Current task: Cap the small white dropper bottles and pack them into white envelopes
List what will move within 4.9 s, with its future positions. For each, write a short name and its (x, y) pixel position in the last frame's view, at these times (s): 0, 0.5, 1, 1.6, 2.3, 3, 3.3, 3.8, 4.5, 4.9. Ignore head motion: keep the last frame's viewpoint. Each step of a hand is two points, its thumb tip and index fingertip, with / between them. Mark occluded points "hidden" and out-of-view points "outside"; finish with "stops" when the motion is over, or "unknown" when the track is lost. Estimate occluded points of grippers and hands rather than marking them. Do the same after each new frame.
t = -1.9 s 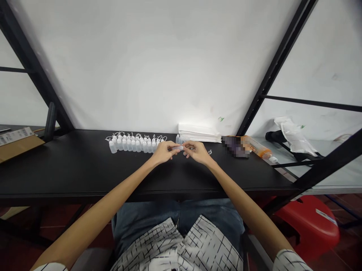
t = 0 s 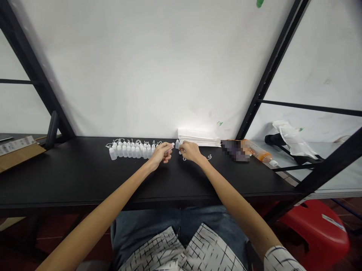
small white dropper bottle: (170, 147) (167, 148) (168, 149) (170, 154) (168, 152) (169, 150) (169, 151) (173, 153) stops
white tethered bottle cap: (181, 151) (176, 157) (176, 152) (174, 154) (172, 152) (174, 149) (175, 149) (177, 151) stops
left hand: (174, 144)/(171, 148) (171, 141)/(171, 147) (171, 140)/(171, 148) (174, 147)/(169, 155) (169, 146)/(167, 153) (169, 143)/(170, 149) (170, 142)/(170, 149) (177, 149)/(174, 151) (180, 149)/(175, 156) (179, 155)/(179, 157)
right hand: (183, 150)/(179, 151) (177, 157)/(176, 157) (176, 153)/(177, 154) (174, 154)/(173, 153) (173, 152)/(174, 152) (174, 147)/(176, 146) (174, 150)/(176, 148) (174, 146)/(182, 155) (178, 148)/(179, 150) (176, 149)/(180, 153)

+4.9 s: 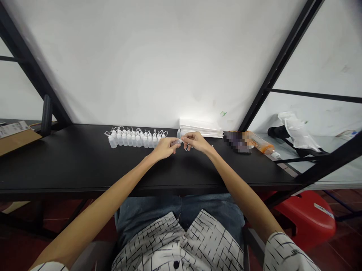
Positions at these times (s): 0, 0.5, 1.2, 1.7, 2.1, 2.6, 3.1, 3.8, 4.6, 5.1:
small white dropper bottle: (175, 143) (176, 141) (175, 142) (174, 143) (176, 143) (176, 145) (170, 134) (169, 137) (170, 140) (170, 141)
white tethered bottle cap: (180, 141) (181, 139) (180, 140) (179, 141) (180, 140) (181, 142) (171, 129) (173, 134) (175, 138) (175, 138)
left hand: (181, 145)/(181, 147) (181, 143)/(183, 142) (179, 143)/(182, 140) (180, 145)/(182, 143) (182, 144)/(182, 143) (183, 146)/(183, 143) (176, 132)/(174, 134) (174, 137)/(177, 135) (176, 140)/(179, 140) (176, 140)/(179, 140)
right hand: (179, 139)/(182, 143) (179, 135)/(184, 142) (177, 138)/(185, 145) (178, 135)/(183, 145) (178, 132)/(185, 145) (178, 134)/(186, 145) (182, 133)/(182, 132) (181, 133)/(182, 131) (180, 136)/(177, 137) (180, 136)/(177, 138)

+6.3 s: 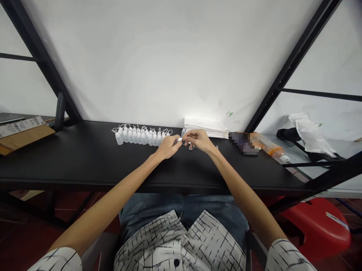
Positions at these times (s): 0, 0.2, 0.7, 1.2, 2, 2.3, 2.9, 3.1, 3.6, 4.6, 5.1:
small white dropper bottle: (176, 142) (177, 140) (134, 126) (120, 145) (121, 141) stops
white tethered bottle cap: (180, 139) (181, 137) (136, 122) (119, 140) (120, 136) stops
small white dropper bottle: hidden hidden hidden hidden hidden hidden hidden (188, 135) (193, 135) (183, 141) (180, 145)
left hand: (182, 141)/(181, 146) (181, 138)/(182, 143) (141, 128)/(138, 124) (123, 143)/(120, 141) (124, 144)/(120, 144) (123, 143)/(119, 144) (125, 143)/(119, 148) (137, 134)/(130, 143) (189, 146)/(180, 152) (187, 142)/(186, 137) (183, 146)/(183, 144)
right hand: (182, 138)/(183, 140) (186, 133)/(185, 135) (192, 129)/(192, 134) (188, 136)/(189, 142) (189, 140)/(192, 147) (189, 141)/(192, 147) (196, 132)/(195, 137) (208, 126)/(205, 125) (197, 133)/(194, 128) (186, 138)/(185, 137) (201, 138)/(199, 139)

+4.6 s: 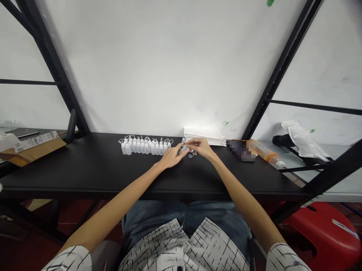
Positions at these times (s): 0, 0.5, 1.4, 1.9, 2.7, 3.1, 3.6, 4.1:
white tethered bottle cap: hidden (191, 149) (188, 148) (183, 149) stops
left hand: (187, 150)/(186, 145) (184, 154)/(184, 153) (183, 151)/(186, 150) (183, 150)/(185, 150) (183, 152)/(184, 148) (181, 153)/(184, 149) (186, 150)/(183, 155) (185, 152)/(183, 153)
right hand: (186, 146)/(185, 145) (200, 146)/(198, 147) (188, 146)/(188, 148) (183, 150)/(181, 152) (183, 152)/(183, 152) stops

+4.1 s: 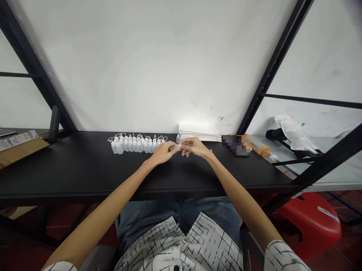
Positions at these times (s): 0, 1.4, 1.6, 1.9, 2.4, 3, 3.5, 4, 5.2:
left hand: (179, 149)/(178, 150) (176, 148)/(180, 144) (176, 147)/(179, 143) (176, 145)/(178, 143) (178, 146)/(180, 145) (177, 150)/(180, 146) (177, 146)/(179, 143) (178, 146)/(179, 145) (178, 150)/(178, 152)

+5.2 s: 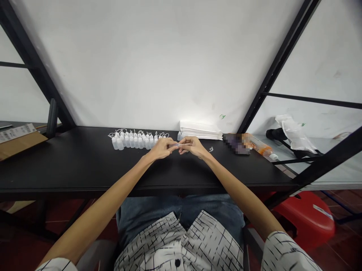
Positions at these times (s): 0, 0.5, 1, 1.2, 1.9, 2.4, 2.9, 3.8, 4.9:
small white dropper bottle: (174, 146) (174, 145) (176, 141) (177, 143) (176, 145) (175, 143) (176, 142) (176, 146) (177, 139)
white tethered bottle cap: (179, 145) (179, 144) (182, 141) (181, 143) (181, 144) (180, 143) (182, 140) (181, 145) (181, 135)
left hand: (179, 147)/(179, 149) (178, 146)/(181, 146) (182, 142)/(182, 140) (183, 141)/(183, 143) (183, 146)/(183, 144) (182, 146)/(182, 142) (182, 143)/(182, 140) (181, 147)/(184, 146) (181, 136)/(180, 137)

